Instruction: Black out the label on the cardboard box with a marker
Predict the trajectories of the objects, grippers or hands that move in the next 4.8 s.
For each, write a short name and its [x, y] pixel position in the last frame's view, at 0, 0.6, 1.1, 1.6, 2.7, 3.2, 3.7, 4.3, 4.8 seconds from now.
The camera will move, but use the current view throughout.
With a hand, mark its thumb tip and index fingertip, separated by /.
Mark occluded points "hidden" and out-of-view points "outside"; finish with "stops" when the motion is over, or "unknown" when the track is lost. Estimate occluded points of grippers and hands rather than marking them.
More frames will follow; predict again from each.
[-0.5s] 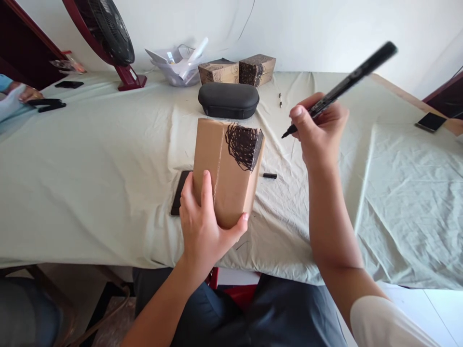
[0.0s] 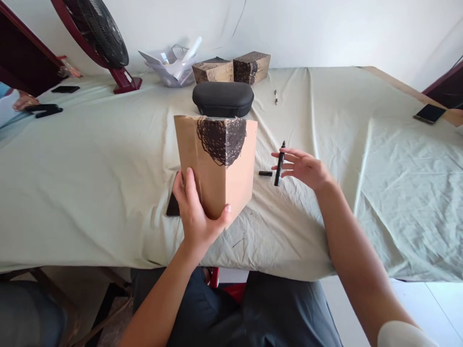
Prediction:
cardboard box with black scribbled corner: [217, 169] [228, 168] [233, 171] [235, 171] [236, 171] [241, 163] stops
black marker: [279, 164] [284, 175] [286, 170] [287, 163] [297, 176] stops
black smartphone: [173, 203] [173, 203] [173, 203] [173, 203] [173, 203] [183, 187] [182, 189] [171, 170] [181, 166]
black marker cap: [265, 173] [265, 173] [271, 166] [278, 157] hidden hidden hidden hidden hidden
left hand: [232, 206]/[188, 169] [224, 216]/[196, 172] [223, 212]/[201, 171] [224, 211]/[203, 170] [220, 203]/[204, 168] [200, 184]/[185, 172] [194, 187]/[169, 174] [187, 171]/[143, 150] [203, 173]/[153, 148]
right hand: [287, 164]/[281, 152] [282, 176]/[278, 177] [262, 174]/[259, 173] [277, 159]/[286, 169] [269, 183]/[253, 161] [255, 190]/[252, 160] [257, 188]/[253, 158] stops

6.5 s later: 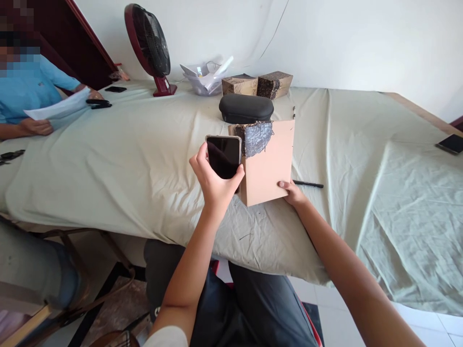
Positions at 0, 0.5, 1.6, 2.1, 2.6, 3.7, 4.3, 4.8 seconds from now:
cardboard box with black scribbled corner: [263, 162] [265, 159] [266, 159] [263, 161] [254, 167] [240, 170] [250, 171] [252, 169]
black smartphone: [224, 159] [226, 158] [224, 160] [216, 176] [221, 194] stops
left hand: [236, 168]/[209, 143] [235, 168]/[211, 143] [233, 170]/[210, 147] [224, 178]/[209, 171] [236, 168]/[215, 135] [220, 193]/[204, 166] [223, 190]/[207, 162] [220, 187]/[211, 171]
right hand: [276, 183]/[268, 168] [278, 182]/[268, 168] [279, 181]/[269, 170] [278, 182]/[269, 169] [271, 192]/[265, 168] [278, 190]/[296, 149] [270, 196]/[268, 169] [270, 191]/[272, 163]

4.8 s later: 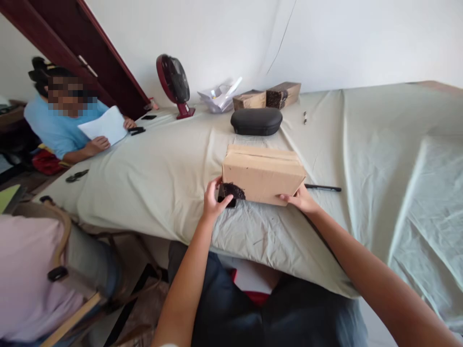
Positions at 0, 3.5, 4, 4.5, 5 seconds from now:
cardboard box with black scribbled corner: [262, 176] [267, 166] [267, 163] [270, 164] [285, 155]
black smartphone: [229, 202] [229, 202] [225, 185] stops
left hand: [232, 194]/[224, 180] [209, 290]/[203, 290] [235, 191]/[220, 181] [237, 189]/[222, 184] [233, 205]/[217, 187]
right hand: [280, 196]/[282, 169] [270, 194]/[302, 164] [270, 193]/[302, 164] [274, 190]/[304, 163] [292, 181]/[311, 163]

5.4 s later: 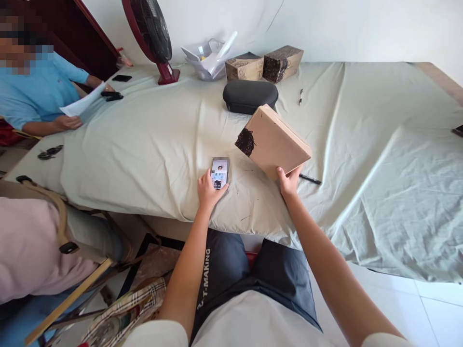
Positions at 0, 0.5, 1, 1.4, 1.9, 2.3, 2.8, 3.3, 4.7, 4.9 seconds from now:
cardboard box with black scribbled corner: [273, 143] [272, 143] [273, 143] [271, 153] [267, 159] [266, 160] [265, 159] [263, 160] [267, 154] [267, 154]
black smartphone: [219, 173] [219, 170] [205, 178] [205, 174] [206, 172] [207, 173] stops
left hand: [224, 185]/[209, 169] [227, 170]/[214, 166] [211, 183]/[194, 177] [215, 175]/[197, 171] [217, 169]/[200, 166] [218, 169]/[201, 166] [217, 169]/[199, 166] [215, 170]/[198, 168] [215, 174]/[200, 164] [215, 173]/[199, 164]
right hand: [278, 168]/[295, 152] [277, 168]/[297, 150] [279, 168]/[294, 152] [277, 183]/[293, 162] [273, 189]/[291, 167] [273, 189]/[292, 166] [272, 188]/[293, 165] [271, 190]/[290, 166] [278, 189]/[284, 171] [278, 188]/[285, 171]

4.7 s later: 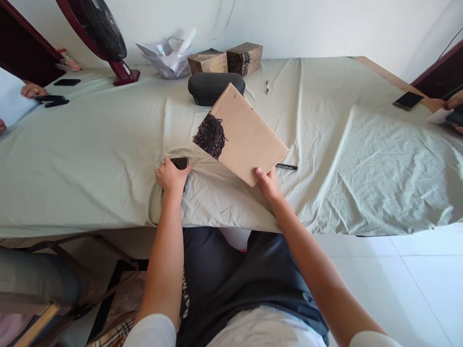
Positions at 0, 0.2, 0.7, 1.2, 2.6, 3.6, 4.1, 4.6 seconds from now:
cardboard box with black scribbled corner: [240, 135] [241, 136] [239, 136] [239, 135] [232, 152] [228, 155] [226, 154] [231, 151]
black smartphone: [178, 168] [178, 169] [179, 169] [163, 183] stops
left hand: [189, 169]/[169, 160] [189, 168]/[169, 160] [188, 168]/[170, 162] [211, 161]/[193, 146] [201, 179]/[192, 131] [197, 181]/[181, 132] [196, 180]/[185, 135] [200, 177]/[185, 129]
right hand: [257, 169]/[261, 154] [257, 169]/[262, 153] [257, 170]/[261, 153] [257, 170]/[260, 154] [253, 184]/[250, 159] [259, 180]/[255, 155] [263, 179]/[251, 158] [264, 173]/[254, 155]

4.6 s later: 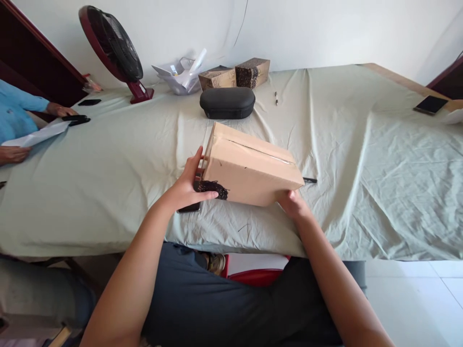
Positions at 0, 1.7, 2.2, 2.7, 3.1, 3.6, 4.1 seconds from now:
cardboard box with black scribbled corner: [248, 167] [247, 171] [250, 180] [257, 165] [252, 166] [246, 165] [245, 168]
left hand: [217, 194]/[201, 146] [216, 180]/[196, 155] [226, 203]/[212, 153] [231, 206]/[222, 155] [211, 185]/[217, 162] [234, 196]/[208, 154] [236, 217]/[193, 152]
right hand: [286, 191]/[271, 169] [296, 187]/[272, 172] unknown

